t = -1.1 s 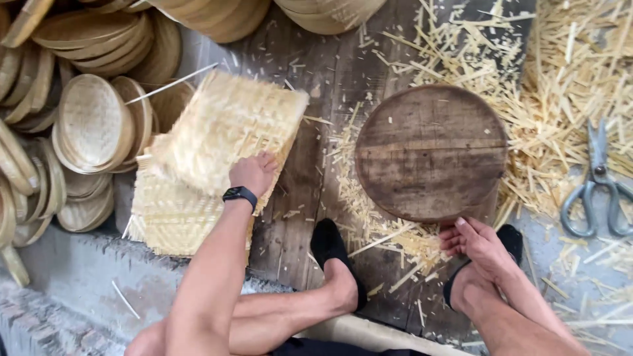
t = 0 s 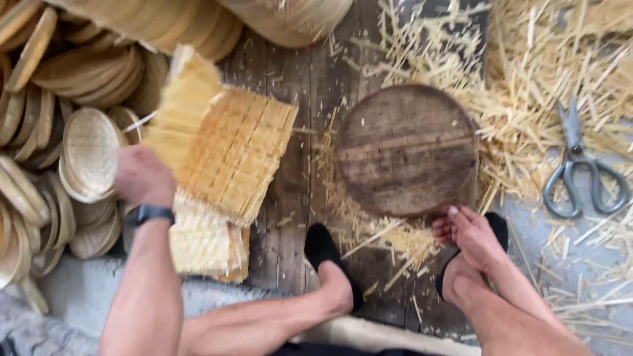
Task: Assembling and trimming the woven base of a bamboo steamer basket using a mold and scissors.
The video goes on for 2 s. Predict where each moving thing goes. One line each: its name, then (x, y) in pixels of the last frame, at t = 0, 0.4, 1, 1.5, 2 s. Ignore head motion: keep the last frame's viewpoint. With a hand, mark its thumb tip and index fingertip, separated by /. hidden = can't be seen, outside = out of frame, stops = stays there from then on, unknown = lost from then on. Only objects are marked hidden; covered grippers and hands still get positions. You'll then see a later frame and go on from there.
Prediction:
square woven bamboo mat: (182, 114) (380, 130) (412, 139) (414, 140) (416, 146)
left hand: (172, 153)/(168, 159) (337, 225)/(348, 199) (347, 148)/(340, 149) (360, 157)/(352, 166) (356, 154)/(346, 149)
right hand: (451, 211)/(441, 214) (522, 177)/(482, 176) (484, 173)/(492, 166) (411, 182)/(411, 145) (416, 187)/(417, 152)

